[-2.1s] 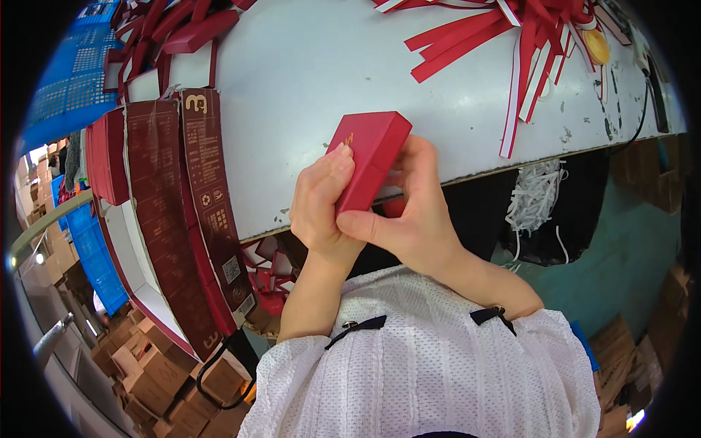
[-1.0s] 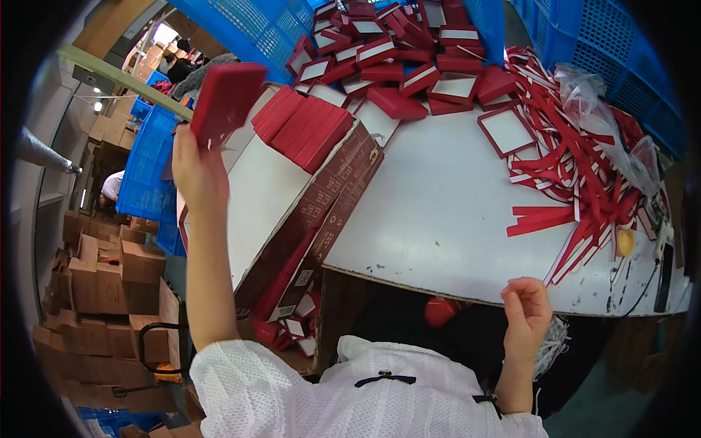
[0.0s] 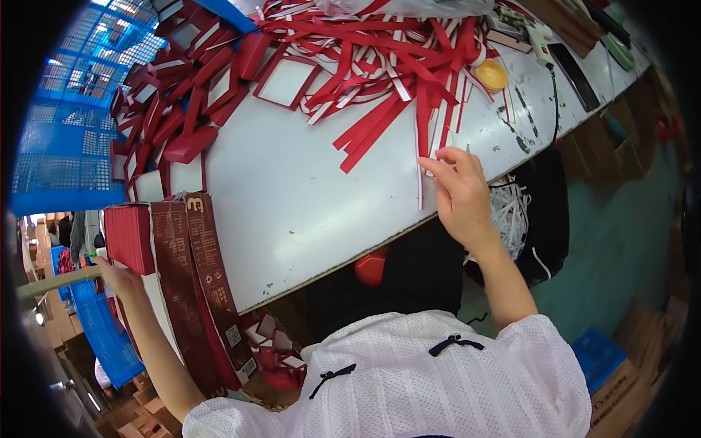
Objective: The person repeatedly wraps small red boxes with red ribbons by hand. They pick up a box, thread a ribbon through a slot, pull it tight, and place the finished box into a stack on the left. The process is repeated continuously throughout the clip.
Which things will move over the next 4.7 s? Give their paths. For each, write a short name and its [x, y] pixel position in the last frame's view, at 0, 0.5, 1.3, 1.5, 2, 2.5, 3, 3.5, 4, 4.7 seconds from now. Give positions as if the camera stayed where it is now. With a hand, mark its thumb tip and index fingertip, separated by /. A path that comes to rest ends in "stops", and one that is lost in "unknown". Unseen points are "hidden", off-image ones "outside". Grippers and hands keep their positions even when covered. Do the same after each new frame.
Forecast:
red jewelry box lid: [286, 81] [286, 81] [286, 81] [286, 81] [286, 81] [286, 81] [353, 171] [352, 210] [355, 232] [353, 230]
red ribbon strip: [421, 170] [344, 231] [410, 246] [379, 242] [269, 272] [511, 230] [450, 201] [410, 217] [378, 261] [384, 263]
white backing paper strip: hidden [343, 228] [420, 239] [488, 215] hidden hidden hidden hidden hidden hidden
left hand: [97, 254]/[106, 242] [350, 242]/[350, 239] [390, 252]/[394, 251] [312, 259]/[319, 259] [256, 278]/[264, 274] [298, 101]/[290, 90] [281, 188]/[306, 172] [332, 246]/[333, 216] [321, 248]/[345, 223] [341, 260]/[345, 237]
right hand: [441, 182]/[430, 164] [378, 237]/[367, 221] [426, 236]/[428, 233] [529, 202]/[524, 198] [514, 201]/[525, 182] [500, 245]/[469, 257] [447, 217]/[434, 223] [406, 233]/[406, 237] [400, 278]/[413, 285] [403, 280]/[419, 286]

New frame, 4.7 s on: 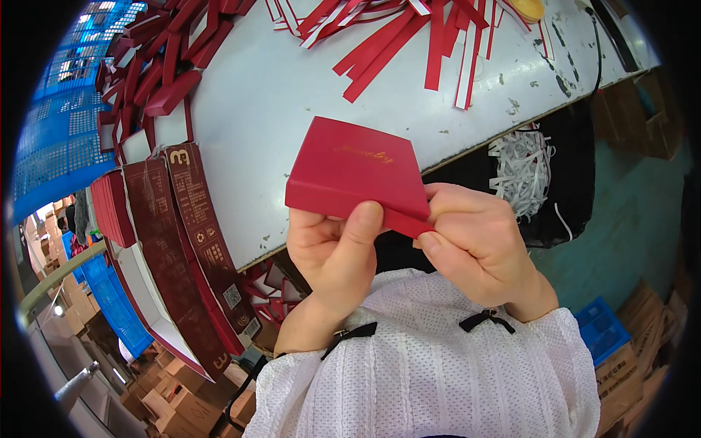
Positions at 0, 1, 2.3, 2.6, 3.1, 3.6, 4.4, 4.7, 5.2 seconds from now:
red jewelry box lid: [357, 171] [346, 159] [350, 200] [357, 190] [343, 199] [338, 203] [336, 193] [333, 196] [322, 185]
red ribbon strip: [405, 224] [395, 191] [377, 210] [372, 212] [355, 211] [349, 215] [353, 205] [342, 208] [336, 183]
left hand: [342, 213]/[347, 181] [315, 180]/[322, 154] [356, 216]/[357, 174] [347, 202]/[329, 190] [340, 202]/[306, 212] [330, 209]/[299, 218] [317, 189]/[307, 190] [316, 194]/[306, 197] [299, 185]/[292, 163]
right hand: [426, 239]/[446, 247] [427, 185]/[423, 186] [386, 201]/[376, 196] [413, 197]/[405, 171] [398, 175]/[390, 160] [386, 178]/[384, 168] [402, 175]/[396, 161] [389, 163]/[386, 155] [354, 175]/[349, 170]

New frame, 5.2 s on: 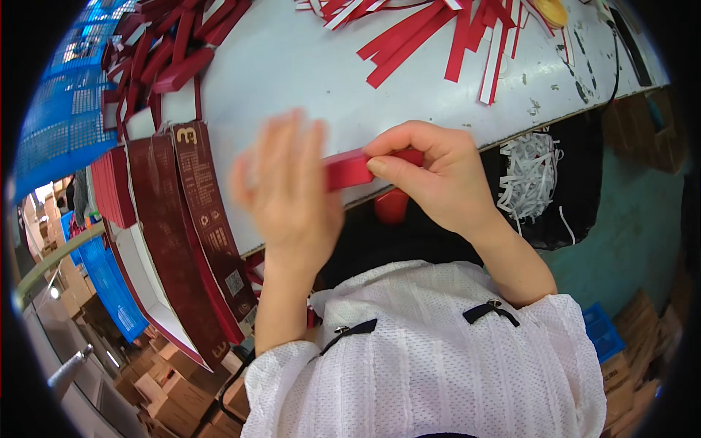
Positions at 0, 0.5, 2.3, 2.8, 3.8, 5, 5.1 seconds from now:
red jewelry box lid: [340, 172] [364, 154] [381, 151] [195, 266] hidden hidden hidden
red ribbon strip: [356, 171] [369, 198] hidden hidden hidden hidden hidden
red ribbon strip: hidden [494, 65] [494, 65] [494, 65] [494, 65] [494, 143] [492, 142]
white backing paper strip: hidden hidden hidden hidden hidden [440, 188] [456, 196]
left hand: [315, 171]/[310, 146] [375, 163]/[343, 159] [400, 210]/[374, 161] [157, 281]/[164, 261] [76, 172]/[75, 155] [439, 197]/[444, 201] [443, 200]/[448, 201]
right hand: [376, 163]/[371, 157] [413, 190]/[427, 143] [395, 166]/[385, 151] [403, 207]/[403, 188] [448, 100]/[461, 50] [460, 209]/[460, 192] [474, 198]/[476, 186]

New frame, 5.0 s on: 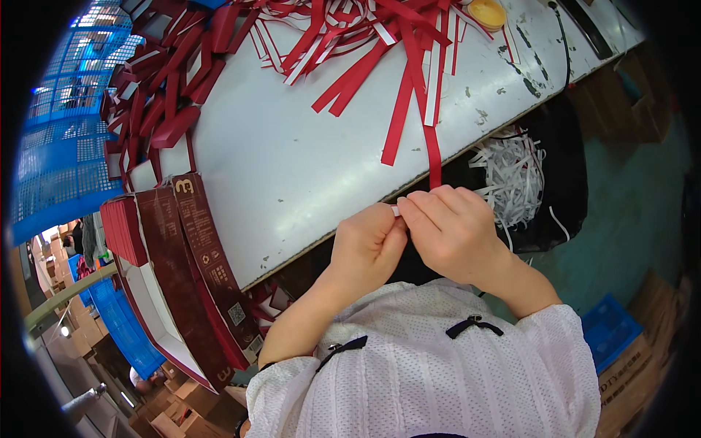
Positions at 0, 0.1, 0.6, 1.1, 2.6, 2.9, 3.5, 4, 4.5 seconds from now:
red jewelry box lid: hidden hidden hidden hidden [307, 187] [332, 189] [330, 192] [312, 194] [307, 204]
red ribbon strip: [433, 162] [432, 162] [336, 248] [403, 237] [436, 158] [356, 216] [365, 215] [360, 208] [328, 215]
white backing paper strip: [396, 210] [413, 215] [480, 197] hidden hidden hidden hidden hidden hidden
left hand: [398, 219]/[404, 222] [403, 220]/[408, 221] [219, 282]/[228, 290] [388, 244]/[393, 224] [289, 220]/[298, 186] [352, 220]/[343, 188] [347, 209]/[341, 189] [304, 208]/[308, 184] [266, 235]/[274, 209]
right hand: [418, 226]/[413, 212] [429, 215]/[427, 204] [548, 169]/[546, 165] [428, 231]/[429, 208] [433, 181]/[426, 182] [386, 222]/[400, 227] [386, 224]/[401, 227] [390, 200]/[388, 195] [373, 184]/[363, 175]

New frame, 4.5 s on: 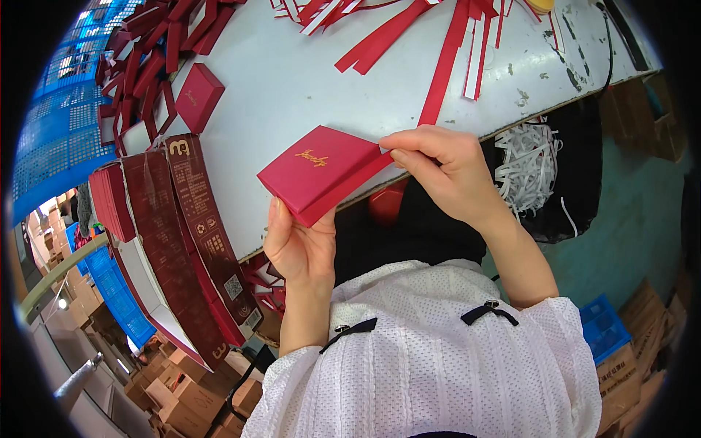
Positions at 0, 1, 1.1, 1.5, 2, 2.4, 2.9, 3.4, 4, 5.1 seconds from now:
red jewelry box lid: [320, 171] [374, 190] [376, 188] [382, 183] [339, 202] [334, 206] [309, 194] [305, 200] [309, 209] [310, 190]
red ribbon strip: [348, 186] [382, 189] [383, 189] [393, 185] [362, 208] [349, 209] [324, 199] [331, 214] [318, 219] [322, 197]
left hand: [270, 204]/[281, 175] [358, 176]/[347, 175] [355, 177]/[347, 182] [359, 177]/[354, 188] [323, 192]/[310, 192] [314, 194]/[304, 198] [275, 190]/[279, 174] [289, 199]/[277, 202] [292, 205]/[282, 208] [293, 192]/[287, 193]
right hand: [400, 154]/[389, 142] [396, 177]/[393, 175] [401, 180]/[395, 175] [412, 180]/[405, 163] [433, 177]/[423, 164] [404, 169]/[394, 162] [346, 196]/[339, 189] [383, 180]/[376, 169] [363, 175]/[358, 171] [330, 196]/[328, 175]

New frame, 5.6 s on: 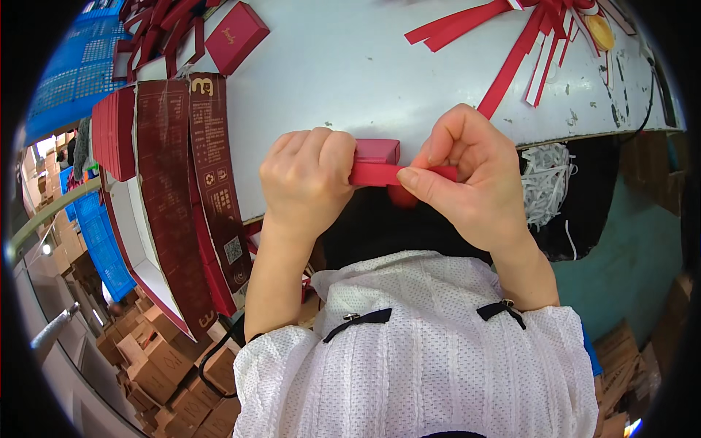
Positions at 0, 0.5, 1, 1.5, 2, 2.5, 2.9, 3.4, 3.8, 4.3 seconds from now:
red jewelry box lid: [367, 159] [357, 146] [367, 154] [364, 162] [375, 161] [253, 225] [97, 146] hidden hidden hidden
red ribbon strip: [383, 175] [377, 173] [374, 195] [371, 190] [385, 184] hidden hidden hidden hidden hidden
red ribbon strip: hidden hidden [543, 70] [543, 70] [543, 70] [543, 70] [543, 70] [543, 70] [482, 129] [475, 163]
left hand: [358, 149]/[335, 160] [348, 149]/[331, 147] [361, 154]/[337, 156] [356, 158]/[338, 162] [397, 193]/[362, 170] [204, 274]/[210, 254] [82, 168]/[88, 152] [64, 143]/[66, 134] [432, 157]/[431, 135] [460, 176]/[462, 174]
right hand: [408, 172]/[433, 157] [449, 152]/[481, 83] [407, 187]/[432, 147] [390, 166]/[418, 130] [393, 160]/[389, 175] [420, 227]/[425, 189] [431, 206]/[434, 202] [488, 155]/[489, 109] [492, 129]/[487, 128] [490, 180]/[497, 166]

